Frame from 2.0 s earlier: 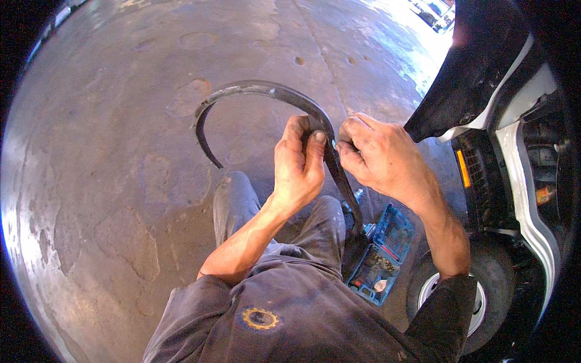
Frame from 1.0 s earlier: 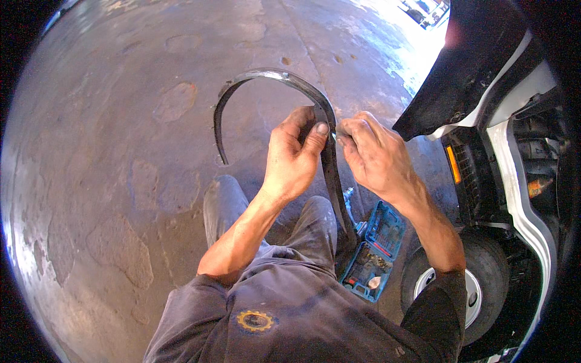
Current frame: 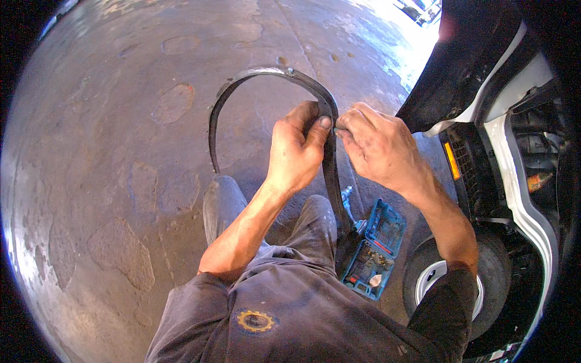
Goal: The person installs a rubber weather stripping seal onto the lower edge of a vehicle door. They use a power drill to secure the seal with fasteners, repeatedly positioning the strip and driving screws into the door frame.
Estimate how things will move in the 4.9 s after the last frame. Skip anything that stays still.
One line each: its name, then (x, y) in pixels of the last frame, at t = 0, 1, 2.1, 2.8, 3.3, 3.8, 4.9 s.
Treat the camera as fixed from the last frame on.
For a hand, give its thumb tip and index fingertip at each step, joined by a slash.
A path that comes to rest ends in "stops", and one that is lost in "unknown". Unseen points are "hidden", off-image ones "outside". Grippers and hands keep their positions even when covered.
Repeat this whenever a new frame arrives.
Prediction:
long black rubber weather seal: (328, 104) (334, 118) (336, 125) (340, 146) (341, 142) (354, 140) (350, 150)
left hand: (325, 122)/(324, 119) (336, 145)/(334, 141) (336, 149)/(333, 148) (327, 144)/(328, 146) (301, 146)/(299, 136) (308, 129)/(310, 140) (318, 144)/(318, 139)
right hand: (344, 135)/(345, 124) (349, 139)/(355, 131) (349, 149)/(356, 140) (346, 161)/(347, 134) (344, 154)/(342, 136) (330, 154)/(338, 143) (311, 166)/(319, 160)

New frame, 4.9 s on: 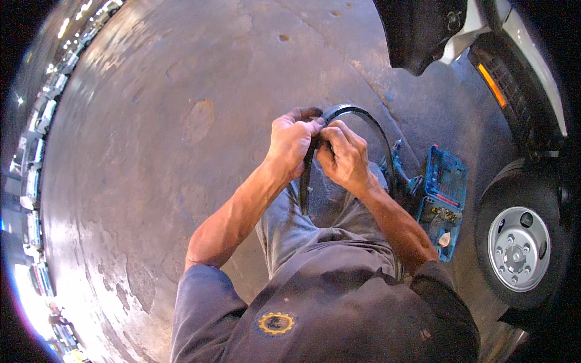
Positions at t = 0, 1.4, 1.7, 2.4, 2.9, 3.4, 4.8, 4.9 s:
long black rubber weather seal: (359, 112) (331, 139) (326, 117) (323, 146) (327, 144) (328, 139) (314, 132) (315, 132)
left hand: (321, 118)/(322, 111) (303, 135)/(308, 123) (316, 153)/(320, 144) (312, 114)/(326, 122) (319, 118)/(330, 121) (320, 110)/(328, 117) (316, 140)/(316, 137) (314, 137)/(315, 134)
right hand: (320, 144)/(324, 136) (333, 147)/(329, 124) (335, 128)/(336, 110) (326, 135)/(311, 128) (323, 133)/(316, 125) (329, 124)/(326, 114) (324, 135)/(325, 125) (326, 137)/(328, 128)

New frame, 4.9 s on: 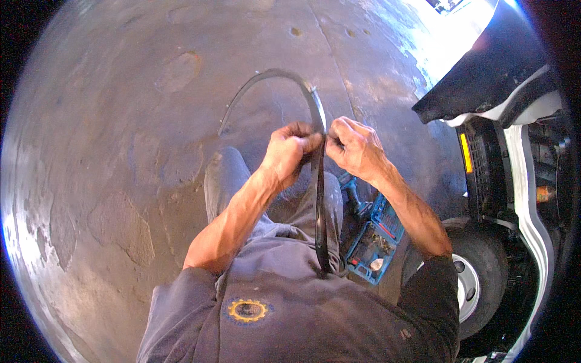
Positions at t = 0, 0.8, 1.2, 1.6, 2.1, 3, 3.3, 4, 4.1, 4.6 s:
long black rubber weather seal: (320, 129) (331, 141) (303, 137) (286, 155) (301, 165) (287, 170) (282, 160) (275, 152) (273, 148) (299, 142)
left hand: (317, 133)/(317, 130) (326, 134)/(332, 130) (304, 134)/(302, 122) (287, 157)/(286, 162) (300, 171)/(295, 168) (275, 155)/(280, 152) (261, 146)/(275, 152) (240, 141)/(264, 144) (233, 149)/(254, 149) (257, 149)/(261, 139)
right hand: (329, 137)/(335, 131) (346, 140)/(343, 128) (312, 132)/(311, 127) (291, 153)/(293, 149) (306, 161)/(308, 156) (284, 181)/(283, 166) (289, 179)/(285, 166) (289, 167)/(283, 157) (294, 165)/(287, 153) (320, 164)/(312, 137)

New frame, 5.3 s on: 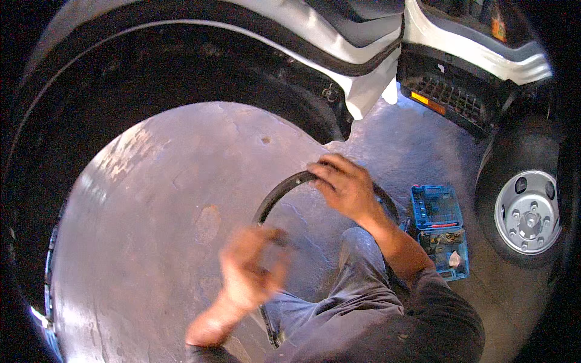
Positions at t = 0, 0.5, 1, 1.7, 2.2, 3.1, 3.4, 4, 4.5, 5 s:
long black rubber weather seal: (304, 176) (316, 117) (322, 116) (321, 129) (317, 134) (310, 135) (311, 131) (316, 129) (313, 127) (310, 127)
left hand: (290, 237)/(280, 216) (303, 115)/(305, 116) (307, 101)/(306, 105) (295, 104)/(288, 102) (288, 100)/(282, 97) (279, 105)/(269, 103) (276, 103)/(272, 100) (286, 100)/(285, 104) (299, 105)/(287, 108) (318, 134)/(314, 126)
right hand: (313, 184)/(312, 168) (330, 123)/(337, 110) (332, 128)/(344, 113) (331, 156)/(344, 143) (329, 159)/(345, 152) (326, 162)/(341, 152) (321, 154)/(337, 141) (318, 146)/(331, 132) (313, 143)/(327, 128) (315, 142)/(329, 126)

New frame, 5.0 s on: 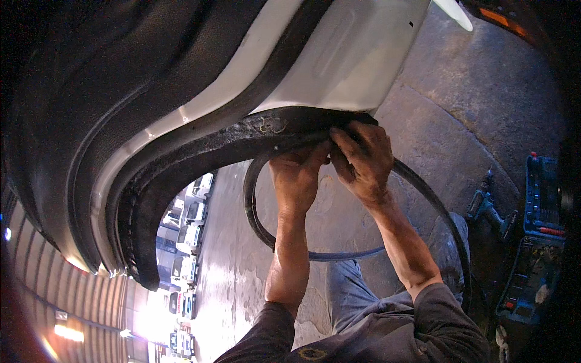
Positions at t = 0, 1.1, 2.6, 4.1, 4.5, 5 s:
long black rubber weather seal: (313, 138) (343, 140) (318, 140) (319, 136) stops
teal and black cordless drill: (487, 209) (487, 209) (435, 173) (429, 181) stops
right hand: (337, 146)/(338, 127) (488, 222)/(492, 202) (415, 209)/(415, 181) (406, 221)/(411, 182) (411, 212)/(411, 183) (411, 210)/(406, 189)

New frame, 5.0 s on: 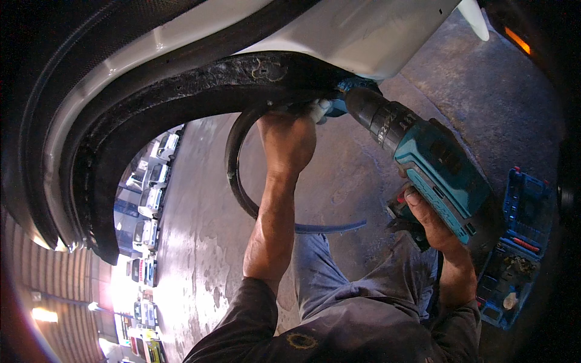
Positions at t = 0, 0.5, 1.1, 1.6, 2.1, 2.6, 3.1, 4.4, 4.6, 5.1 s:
teal and black cordless drill: (434, 171) (433, 181) (437, 183) (443, 183) (449, 180) (451, 181) (450, 182) (451, 174) (449, 174) (446, 173)
left hand: (313, 105)/(320, 94) (319, 110)/(320, 104) (314, 111)/(316, 98) (316, 107)/(316, 96) (317, 104)/(318, 95) (318, 108)/(316, 97) (320, 108)/(319, 95) (321, 106)/(323, 109) stops
right hand: (410, 196)/(407, 173) (399, 214)/(397, 190) (400, 220)/(396, 197) (406, 224)/(400, 200) (416, 219)/(406, 194) (408, 218)/(406, 191) (409, 218)/(407, 193) (427, 201)/(423, 182) (428, 198)/(423, 180) (420, 197)/(430, 154)

